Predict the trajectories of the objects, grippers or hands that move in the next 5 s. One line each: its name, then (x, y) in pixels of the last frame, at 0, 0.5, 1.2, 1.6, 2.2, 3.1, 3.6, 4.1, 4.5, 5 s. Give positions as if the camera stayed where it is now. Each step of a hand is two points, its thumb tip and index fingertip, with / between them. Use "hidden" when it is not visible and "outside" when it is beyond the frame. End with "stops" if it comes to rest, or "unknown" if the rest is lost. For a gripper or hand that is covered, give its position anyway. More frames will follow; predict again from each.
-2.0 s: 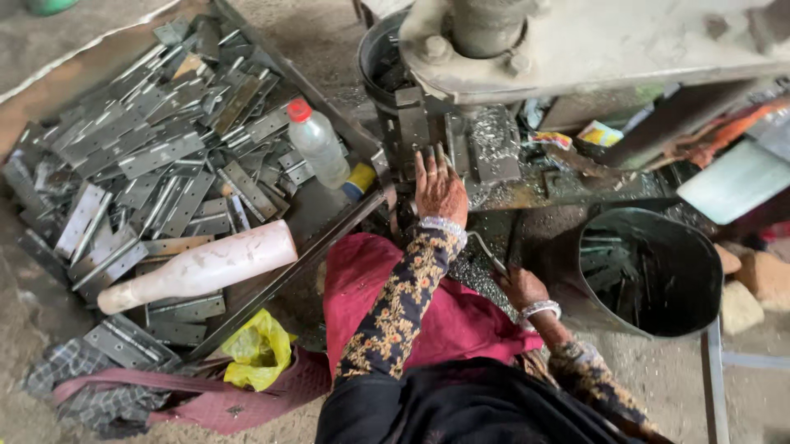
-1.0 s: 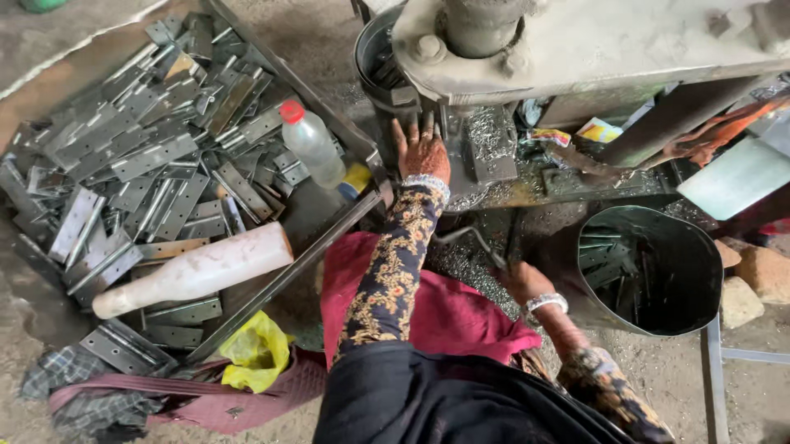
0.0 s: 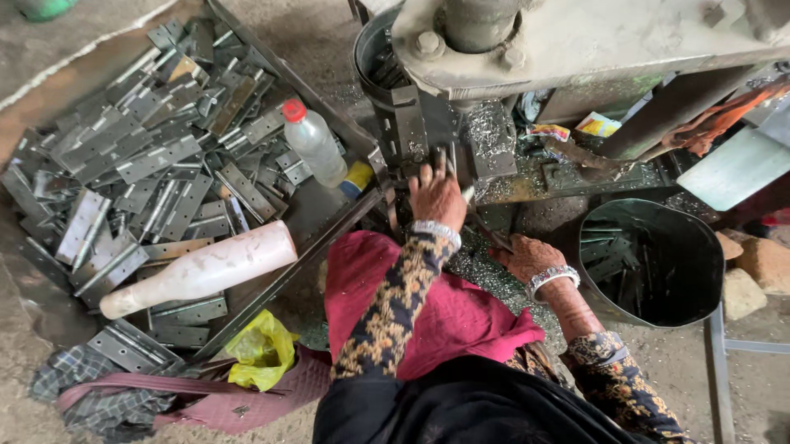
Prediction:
bent metal lever handle: (488, 234) (493, 249) (490, 249) (489, 235) (490, 234) (494, 235) (498, 249) stops
pale pink bottle: (205, 269) (205, 269) (205, 269) (205, 269) (205, 269) (234, 276) (235, 291) stops
steel hinge: (447, 165) (446, 154) (439, 130) (436, 113) (440, 114) (440, 114) (440, 114) hidden hidden hidden
steel hinge: hidden hidden hidden hidden hidden (337, 207) (450, 173) (450, 153) (446, 149) (446, 141)
left hand: (466, 194)/(447, 177) (454, 185)/(448, 173) (453, 159)/(447, 154) (442, 145)/(438, 142) (273, 189)/(248, 183) (332, 210)/(327, 195) (477, 208)/(458, 175) (457, 186)/(452, 175) (458, 184)/(449, 167) (457, 179)/(448, 165)
right hand: (490, 256)/(514, 254) (498, 270)/(511, 272) (497, 261)/(515, 265) (503, 260)/(517, 265) (507, 262)/(516, 259) (501, 257)/(523, 266) (497, 264)/(514, 265) (496, 265)/(512, 269) stops

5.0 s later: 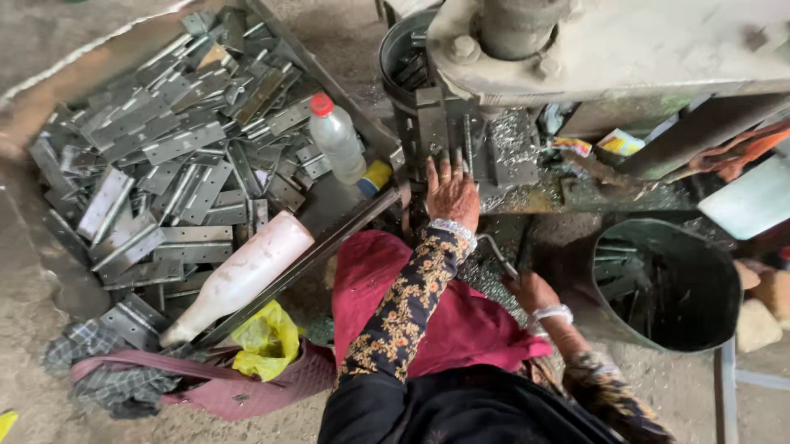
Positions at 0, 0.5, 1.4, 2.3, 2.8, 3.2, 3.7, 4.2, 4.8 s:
bent metal lever handle: (499, 257) (495, 250) (500, 238) (500, 244) (495, 237) (495, 246) (500, 252) stops
steel hinge: (463, 141) (458, 127) (466, 124) hidden hidden hidden hidden hidden hidden
steel hinge: hidden hidden (467, 170) (462, 157) (459, 138) (457, 132) (464, 125) (467, 104) (464, 115)
left hand: (470, 181)/(462, 165) (460, 167)/(458, 150) (480, 212)/(467, 193) (470, 174)/(463, 165) (467, 180)/(463, 179) (467, 182)/(463, 180) (468, 168)/(466, 161) (456, 136)/(453, 122) (319, 147)/(310, 127)
right hand: (501, 275)/(514, 277) (502, 268)/(518, 275) (510, 256)/(527, 253) (509, 268)/(524, 262) (511, 264)/(529, 264) (504, 270)/(517, 279) (500, 267)/(515, 274) (502, 273)/(516, 278) (505, 270)/(524, 273)

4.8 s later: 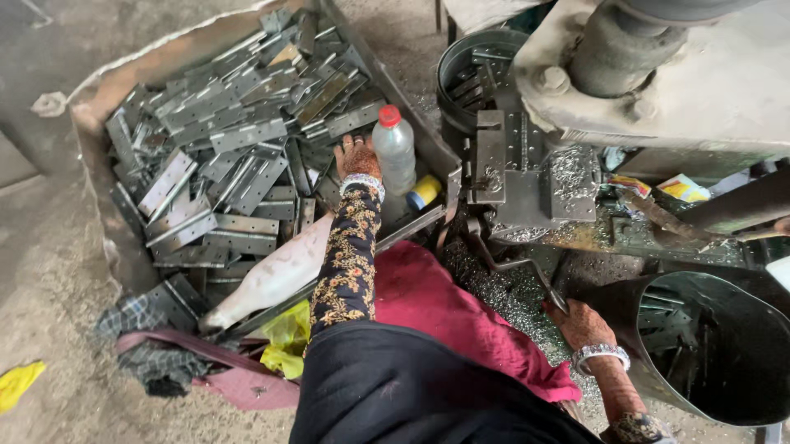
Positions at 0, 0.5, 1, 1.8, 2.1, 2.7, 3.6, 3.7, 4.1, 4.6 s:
bent metal lever handle: (546, 285) (549, 283) (545, 287) (545, 270) (543, 281) (539, 270) (551, 271) (550, 271) (553, 275) (549, 286)
steel hinge: (343, 163) (308, 158) (505, 191) (524, 165) (529, 159) (519, 146) hidden hidden hidden hidden
steel hinge: hidden hidden hidden hidden hidden hidden (541, 218) (539, 188) (534, 201) (534, 182)
left hand: (375, 155)/(369, 134) (318, 181)/(313, 169) (501, 216)/(501, 179) (528, 210)/(520, 203) (531, 205)/(520, 192) (519, 180)/(512, 171) (535, 242)/(534, 228) (556, 210)/(557, 192) (540, 226)/(526, 207) (537, 214)/(527, 208)
right hand: (546, 305)/(565, 311) (547, 307)/(568, 313) (547, 313)/(568, 304) (555, 302)/(573, 307) (546, 302)/(559, 311) (555, 301)/(571, 309) (558, 296)/(573, 290) (555, 298)/(572, 291) (556, 299)/(575, 293) (550, 307)/(566, 311)

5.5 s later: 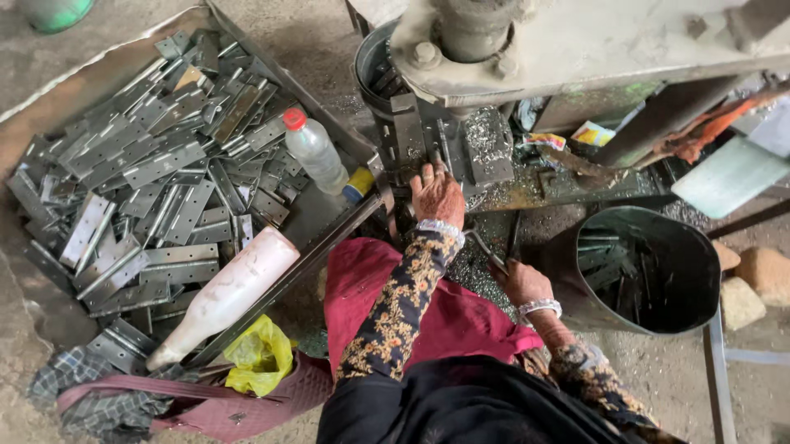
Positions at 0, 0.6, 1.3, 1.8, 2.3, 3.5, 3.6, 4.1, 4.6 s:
bent metal lever handle: (486, 250) (485, 246) (485, 258) (492, 251) (502, 257) (479, 248) (476, 248) (483, 239) (484, 240)
steel hinge: (442, 147) (447, 139) (436, 125) (434, 126) (434, 126) (434, 126) (434, 126) hidden hidden
steel hinge: hidden hidden hidden hidden (273, 103) (267, 160) (247, 165) (434, 167) (450, 176)
left hand: (457, 182)/(448, 174) (454, 172)/(449, 172) (444, 147)/(441, 145) (278, 172)/(272, 176) (296, 125)/(290, 117) (258, 167)/(260, 157) (233, 172)/(230, 159) (432, 184)/(426, 160) (474, 204)/(451, 187)
right hand: (491, 265)/(508, 270) (493, 262)/(513, 269) (496, 278)/(506, 276) (501, 271)/(518, 274) (517, 286)/(518, 278) (485, 272)/(504, 260) (485, 273)/(505, 261) (487, 262)/(509, 252) (484, 261)/(505, 247)

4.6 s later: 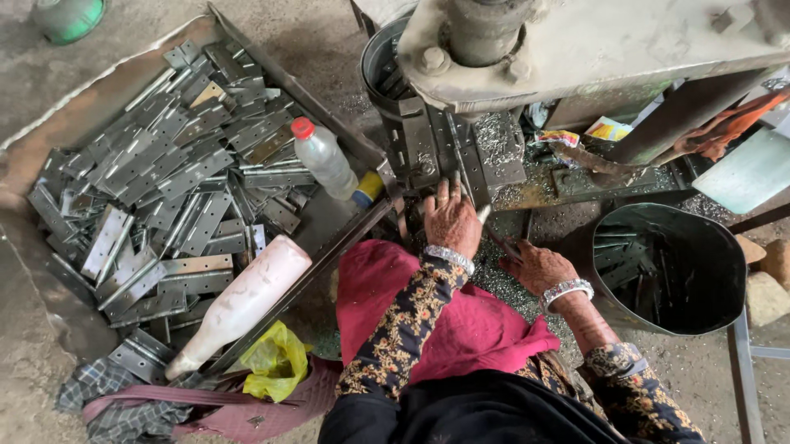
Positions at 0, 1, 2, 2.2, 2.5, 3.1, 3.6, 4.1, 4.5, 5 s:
steel hinge: (460, 176) (450, 141) (447, 126) hidden hidden hidden hidden hidden hidden hidden
steel hinge: hidden hidden hidden (472, 189) (454, 136) (445, 162) (451, 149) (452, 129) (452, 129) (447, 120)
left hand: (486, 204)/(461, 188) (460, 178)/(453, 168) (460, 159)/(449, 146) (464, 212)/(465, 199) (485, 161)/(474, 142) (458, 178)/(445, 162) (455, 192)/(454, 174) (462, 173)/(456, 158) (455, 167)/(454, 159) (449, 148)/(443, 136)
right hand: (499, 261)/(520, 245) (507, 264)/(524, 265) (517, 257)/(532, 239) (526, 240)/(537, 222) (516, 251)/(532, 233) (501, 260)/(517, 252) (517, 263)/(533, 261) (513, 257)/(532, 259) stops

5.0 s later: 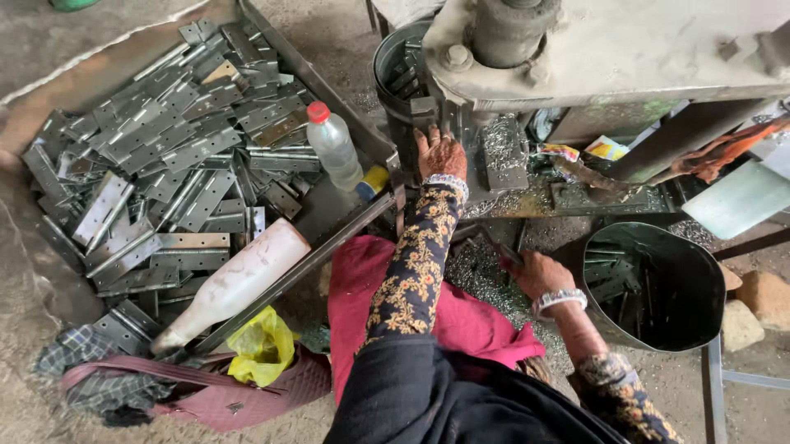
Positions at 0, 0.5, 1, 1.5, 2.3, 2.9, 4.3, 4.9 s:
bent metal lever handle: (496, 244) (492, 248) (491, 223) (486, 223) (501, 234) (492, 250) (494, 240) (505, 222)
steel hinge: hidden hidden (279, 118) (285, 146) (465, 175) (459, 164) (455, 125) hidden
left hand: (454, 150)/(449, 138) (411, 193)/(407, 183) (280, 135)/(278, 136) (267, 143)/(265, 142) (482, 216)/(460, 199) (462, 193)/(454, 178) (459, 153)/(452, 151) (475, 202)/(449, 179)
right hand: (507, 265)/(525, 269) (507, 269)/(522, 264) (508, 216)/(522, 212) (501, 230)/(515, 220) (505, 248)/(522, 233) (501, 265)/(517, 268) (509, 265)/(525, 267) (510, 239)/(529, 226)

